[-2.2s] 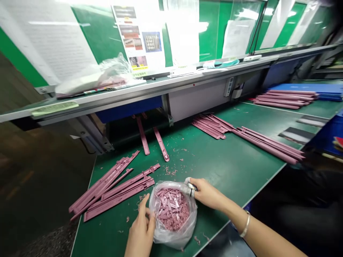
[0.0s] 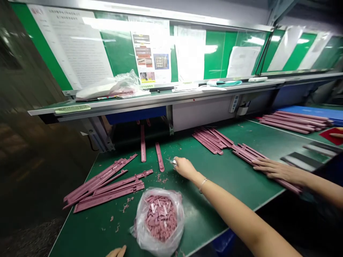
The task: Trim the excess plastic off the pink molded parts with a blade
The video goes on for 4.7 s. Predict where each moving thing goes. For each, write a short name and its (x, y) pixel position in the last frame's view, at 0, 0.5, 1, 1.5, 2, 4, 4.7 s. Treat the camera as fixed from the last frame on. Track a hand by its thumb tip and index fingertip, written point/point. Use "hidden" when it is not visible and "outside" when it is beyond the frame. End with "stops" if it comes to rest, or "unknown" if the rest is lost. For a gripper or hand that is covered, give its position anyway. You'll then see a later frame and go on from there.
small trimming blade: (173, 161) (160, 153) (171, 175) (189, 232) (171, 209) (158, 164) (153, 218)
long pink molded part: (160, 157) (159, 155) (164, 187) (180, 225) (126, 237) hidden (133, 180)
right hand: (174, 165)/(176, 161) (159, 157)/(160, 155) (163, 181)/(173, 193) (173, 244)/(188, 254) (170, 213)/(169, 210) (156, 172)/(163, 172) (137, 239)/(147, 225)

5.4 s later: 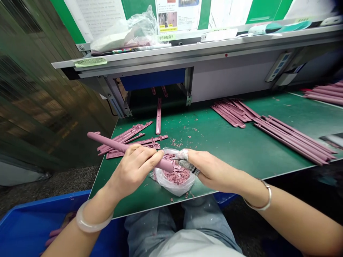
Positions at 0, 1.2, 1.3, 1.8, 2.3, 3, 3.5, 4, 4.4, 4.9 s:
small trimming blade: (178, 159) (177, 153) (176, 153) (157, 186) (169, 178) (173, 171) (174, 165) (177, 151) (175, 163) (173, 163)
long pink molded part: (131, 151) (153, 198) (153, 197) (150, 163) (142, 148) (131, 165) (151, 181) (158, 185) (152, 193) (153, 196)
left hand: (154, 163)/(166, 155) (169, 159)/(176, 166) (169, 158)/(174, 170) (150, 122)/(157, 125) (128, 130)/(129, 125) (153, 174)/(166, 166) (162, 177)/(165, 162) (165, 174)/(164, 162) (153, 161)/(164, 170) (159, 165)/(166, 183)
right hand: (195, 168)/(186, 171) (178, 159)/(182, 163) (176, 158)/(180, 161) (155, 193)/(158, 190) (164, 180)/(168, 186) (181, 171)/(179, 176) (182, 165)/(178, 172) (184, 153)/(179, 156) (185, 167)/(178, 172) (187, 168)/(181, 171)

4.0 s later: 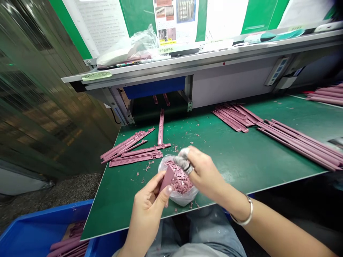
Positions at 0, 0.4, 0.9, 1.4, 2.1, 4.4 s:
small trimming blade: (180, 158) (178, 171) (176, 171) (182, 171) (180, 166) (196, 167)
long pink molded part: (161, 194) (155, 204) (157, 206) (168, 205) (168, 198) (225, 124)
long pink molded part: (161, 127) (161, 127) (161, 127) (161, 127) (161, 127) (151, 174)
left hand: (168, 183)/(167, 170) (156, 170)/(167, 179) (162, 174)/(170, 192) (164, 174)/(173, 195) (161, 167)/(169, 182) (159, 175)/(155, 179)
right hand: (186, 161)/(182, 164) (188, 176)/(181, 181) (190, 176)/(184, 180) (193, 178)/(178, 171) (198, 174)/(181, 159) (202, 171)/(197, 164)

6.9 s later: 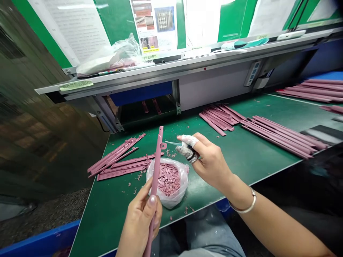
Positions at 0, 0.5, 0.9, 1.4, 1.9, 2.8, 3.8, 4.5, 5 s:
small trimming blade: (175, 144) (173, 143) (172, 141) (171, 143) (173, 131) (163, 158) (170, 168) (171, 181) (170, 173)
long pink molded part: (155, 187) (156, 184) (150, 185) (152, 185) (152, 182) (154, 188) (124, 175) (125, 186) (136, 201)
left hand: (156, 189)/(154, 173) (157, 190)/(154, 175) (144, 185)/(161, 174) (146, 189)/(164, 178) (146, 189)/(162, 181) (157, 172)/(160, 184) (144, 181)/(156, 172) (150, 189)/(163, 172) unknown
right hand: (192, 152)/(178, 139) (189, 147)/(175, 135) (185, 144)/(175, 133) (185, 147)/(172, 135) (184, 135)/(178, 127) (166, 161)/(166, 162) (189, 179)/(175, 181) (184, 186)/(178, 193) (174, 177)/(174, 181)

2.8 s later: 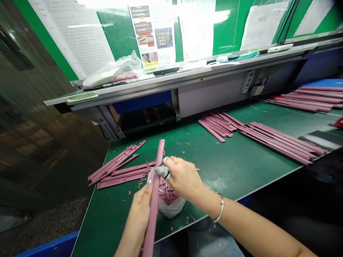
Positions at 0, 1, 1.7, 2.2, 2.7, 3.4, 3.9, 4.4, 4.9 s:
small trimming blade: (163, 166) (170, 176) (171, 190) (170, 181) (165, 175) (164, 219) (160, 214) (160, 222) (158, 221)
long pink molded part: (154, 196) (125, 184) (126, 195) (137, 210) (150, 227) (133, 182) (122, 179) (139, 180) (143, 184)
left hand: (157, 180)/(161, 192) (145, 189)/(157, 180) (151, 197)/(163, 181) unknown
right hand: (166, 168)/(166, 170) (188, 187)/(175, 189) (184, 194)/(178, 201) (174, 185)/(174, 189) (164, 184)/(166, 189) (173, 223)/(163, 228) (183, 215)/(167, 215) (184, 213)/(164, 215) (185, 212)/(159, 207)

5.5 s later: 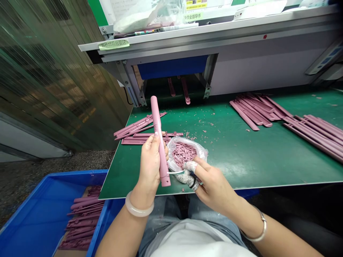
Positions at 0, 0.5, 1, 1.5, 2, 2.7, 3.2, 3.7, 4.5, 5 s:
small trimming blade: (176, 173) (183, 166) (191, 163) (207, 138) (188, 146) (191, 127) (197, 143) (216, 126) (214, 123) (215, 122)
long pink molded part: (160, 141) (152, 137) (153, 128) (147, 159) (150, 154) (170, 164) (184, 126) (244, 114) stops
long pink molded part: (185, 90) (185, 90) (185, 90) (185, 90) (185, 90) (185, 90) (185, 90) (185, 90) (185, 90) (224, 75)
left hand: (160, 131)/(166, 135) (152, 132)/(157, 131) (163, 136)/(161, 131) (178, 148)/(183, 137) (175, 148)/(177, 137) (183, 164)/(188, 166) (143, 120)/(145, 120) unknown
right hand: (196, 178)/(186, 176) (197, 175)/(189, 174) (181, 166)/(192, 173) (208, 140)/(202, 146) (196, 151)/(192, 156) (204, 142)/(190, 132) (199, 155)/(195, 135) (223, 126)/(224, 121) (215, 125)/(217, 122) (217, 124)/(220, 120)

